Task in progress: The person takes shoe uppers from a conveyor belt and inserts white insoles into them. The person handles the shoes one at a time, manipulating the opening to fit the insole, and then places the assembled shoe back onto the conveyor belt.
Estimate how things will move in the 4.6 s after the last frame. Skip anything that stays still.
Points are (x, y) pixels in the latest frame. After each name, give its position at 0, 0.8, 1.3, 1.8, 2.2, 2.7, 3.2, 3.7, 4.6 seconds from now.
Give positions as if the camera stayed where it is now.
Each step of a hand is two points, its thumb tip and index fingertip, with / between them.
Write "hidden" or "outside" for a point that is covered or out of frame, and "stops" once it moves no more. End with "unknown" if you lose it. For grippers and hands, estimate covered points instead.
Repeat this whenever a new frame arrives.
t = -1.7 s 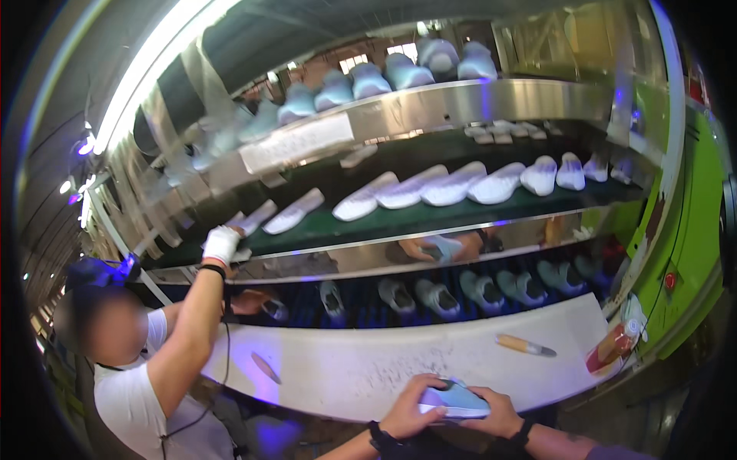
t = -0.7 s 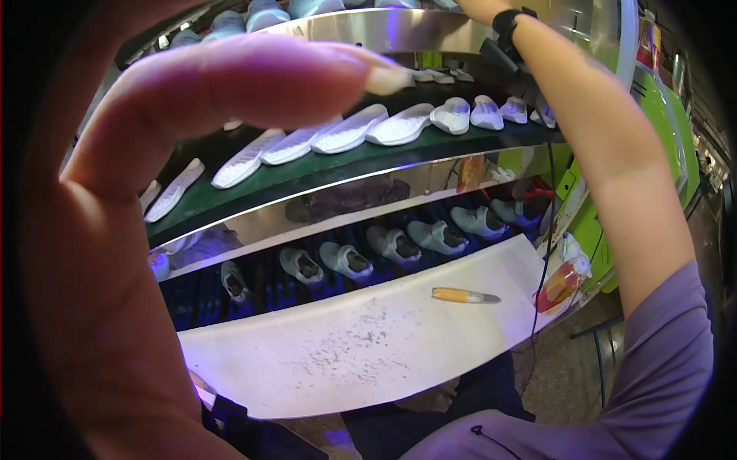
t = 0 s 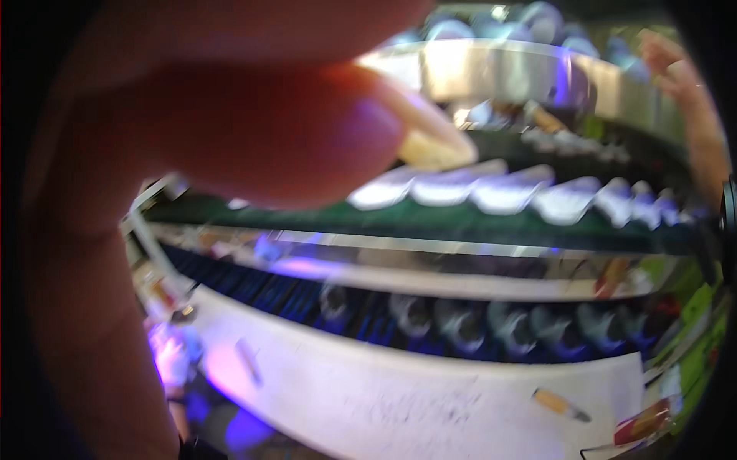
light blue shoe upper: (461, 327) (461, 327) (461, 327) (461, 327) (461, 327) (417, 332) (405, 392) (439, 448) (459, 446)
white and lilac sole: (443, 184) (443, 184) (443, 184) (443, 184) (443, 184) (443, 184) (443, 184) (372, 202) (588, 445)
left hand: (303, 181)/(281, 58) (237, 278)/(186, 117) (279, 324)/(202, 145) (239, 394)/(144, 168) unknown
right hand: (640, 78)/(632, 56) (595, 117)/(592, 86) (632, 137)/(629, 99) unknown

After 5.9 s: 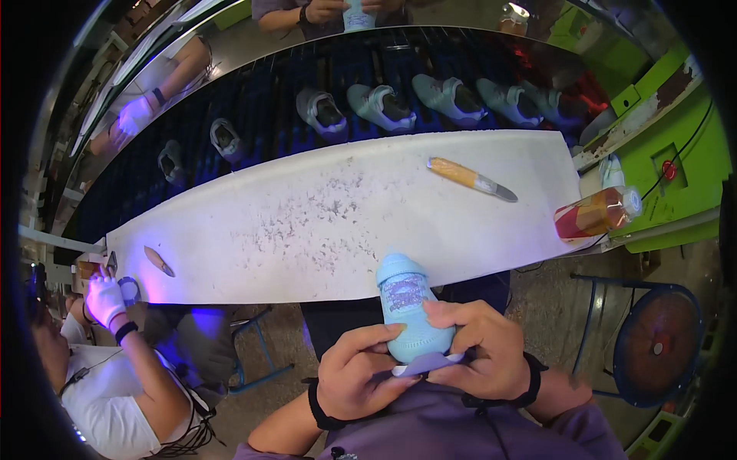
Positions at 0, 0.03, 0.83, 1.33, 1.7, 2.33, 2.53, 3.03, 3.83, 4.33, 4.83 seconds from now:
light blue shoe upper: (410, 310) (411, 311) (441, 283) (378, 308) (376, 312) (356, 307) (339, 300) (409, 223) (350, 217) (431, 192) (381, 244)
white and lilac sole: (426, 365) (426, 364) (462, 325) (400, 336) (423, 340) (382, 332) (351, 329) (445, 218) (402, 186) (449, 190) (389, 275)
left hand: (415, 375)/(391, 362) (416, 375)/(391, 362) (458, 333)/(429, 312) (397, 365)/(359, 323) (410, 387)/(367, 331) (363, 353)/(350, 329) (332, 338)/(307, 313) (416, 262)/(372, 197) (360, 242)/(346, 206) (444, 224)/(397, 193) (397, 302)/(354, 217)
right hand: (427, 379)/(456, 353) (428, 378)/(457, 353) (487, 298)/(460, 301) (426, 353)/(402, 307) (413, 364)/(427, 341) (381, 335)/(393, 308) (349, 333)/(360, 309) (439, 159)/(406, 171) (397, 195)/(382, 155) (439, 177)/(408, 125) (406, 282)/(405, 215)

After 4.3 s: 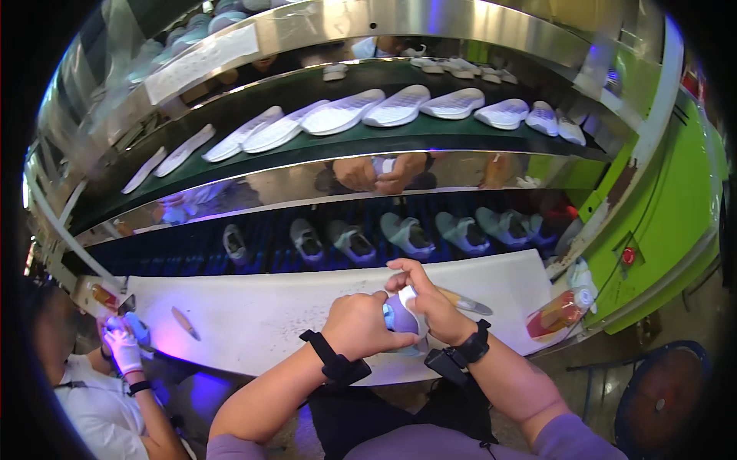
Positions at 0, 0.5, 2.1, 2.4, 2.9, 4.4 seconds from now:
light blue shoe upper: (400, 315) (364, 349) (440, 281) outside hidden hidden
white and lilac sole: (416, 313) (368, 370) (446, 301) outside hidden hidden
light blue shoe upper: (351, 242) (351, 242) (351, 242) (351, 242) (351, 242) (381, 329)
white and lilac sole: (284, 127) (284, 127) (284, 127) (284, 127) (284, 127) (497, 343)
left hand: (411, 337)/(379, 313) (371, 387)/(346, 328) (340, 330)/(340, 311) (335, 332)/(337, 325) (345, 319)/(344, 315) (415, 357)/(411, 327)
right hand: (405, 305)/(388, 265) (383, 377)/(384, 329) (476, 313)/(466, 273) outside outside (500, 340)/(504, 327)

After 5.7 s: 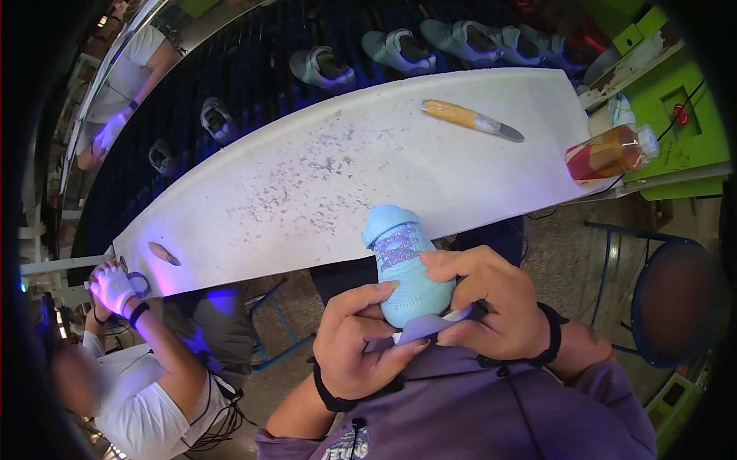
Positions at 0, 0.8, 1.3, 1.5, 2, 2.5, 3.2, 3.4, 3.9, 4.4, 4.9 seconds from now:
light blue shoe upper: (405, 267) (420, 239) (423, 232) (366, 261) (392, 267) (363, 252) (417, 160) (376, 179) (318, 203) (359, 196) (421, 184)
white and lilac sole: (431, 325) (445, 286) (442, 265) (380, 297) (395, 320) (363, 297) (462, 161) (412, 175) (341, 180) (378, 170) (441, 182)
left hand: (423, 336)/(388, 329) (451, 293)/(411, 286) (443, 287)/(400, 251) (390, 324)/(336, 274) (408, 355)/(353, 309) (369, 319)/(337, 281) (422, 218)/(374, 134) (400, 228)/(359, 157) (360, 235)/(338, 190) (393, 229)/(357, 195) (444, 212)/(393, 167)
right hand: (436, 346)/(458, 307) (479, 247)/(433, 244) (460, 259)/(416, 231) (409, 319)/(391, 266) (406, 326)/(419, 297) (382, 294)/(392, 262) (484, 68)/(425, 110) (409, 155)/(363, 119) (343, 210)/(321, 175) (384, 208)/(343, 123) (478, 194)/(406, 113)

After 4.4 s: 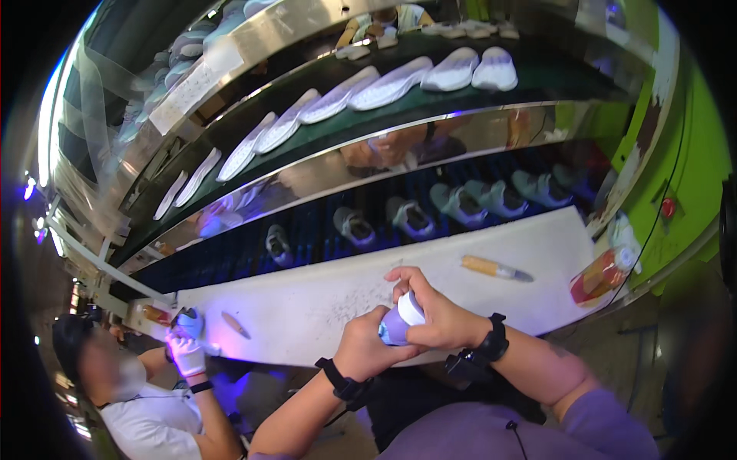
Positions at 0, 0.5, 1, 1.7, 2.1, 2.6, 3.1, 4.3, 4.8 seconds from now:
light blue shoe upper: (395, 325) (428, 322) (409, 361) (445, 212) outside hidden hidden hidden hidden
white and lilac sole: (411, 308) (451, 318) (416, 383) (474, 251) hidden hidden hidden hidden hidden
light blue shoe upper: (410, 217) (410, 217) (410, 217) (410, 217) (410, 217) (400, 218) (396, 209) (416, 299) (484, 324)
white and lilac sole: (288, 121) (288, 121) (288, 121) (288, 121) (288, 121) (288, 121) (329, 96) (531, 285) (497, 351)
left hand: (417, 349)/(395, 324) (447, 338)/(419, 309) (403, 388)/(389, 361) (383, 318)/(376, 295) (407, 282)/(402, 275) (429, 211)/(396, 212) (414, 217)/(387, 205) (419, 301)/(404, 277) (476, 346)/(462, 320)
right hand: (410, 334)/(389, 279) (455, 327)/(427, 277) (428, 384)/(426, 336) (508, 260)/(499, 216) outside (280, 114)/(271, 101) (323, 130)/(345, 113) (567, 273)/(559, 260) (503, 340)/(498, 345)

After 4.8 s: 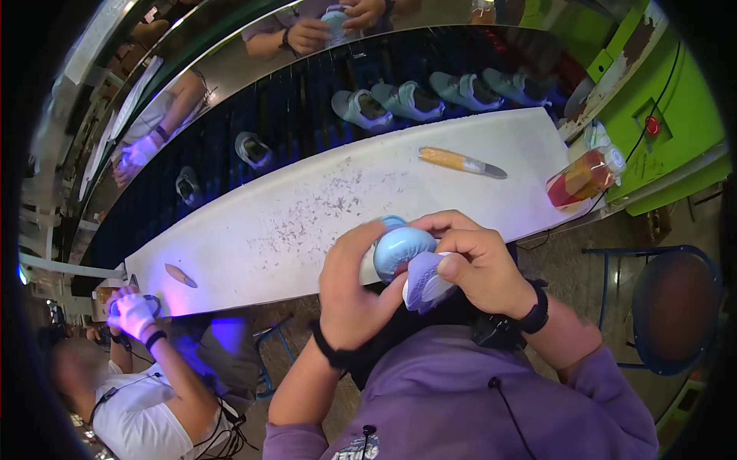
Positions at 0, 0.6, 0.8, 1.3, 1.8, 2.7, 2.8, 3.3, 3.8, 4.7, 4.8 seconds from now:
light blue shoe upper: (401, 247) (406, 277) (406, 276) (406, 258) (431, 247) (399, 273) (395, 273) (388, 259) (339, 272) (376, 182) (365, 184)
white and lilac sole: (428, 282) (427, 329) (428, 331) (441, 308) (449, 282) (394, 329) (391, 329) (383, 317) (356, 304) (401, 175) (387, 176)
left hand: (404, 274)/(381, 242) (422, 342)/(396, 330) (422, 344)/(394, 336) (442, 317)/(412, 309) (451, 297)/(422, 280) (408, 345)/(371, 317) (403, 343)/(367, 318) (385, 332)/(365, 292) (344, 313)/(323, 272) (398, 231)/(383, 194) (392, 228)/(377, 192)
right hand: (433, 268)/(431, 272) (427, 345)/(450, 309) (428, 347)/(452, 315) (445, 291)/(426, 266) (462, 272)/(436, 247) (406, 331)/(420, 305) (403, 330)/(417, 303) (396, 322)/(405, 298) (361, 313)/(370, 291) (387, 207)/(358, 158) (378, 207)/(354, 173)

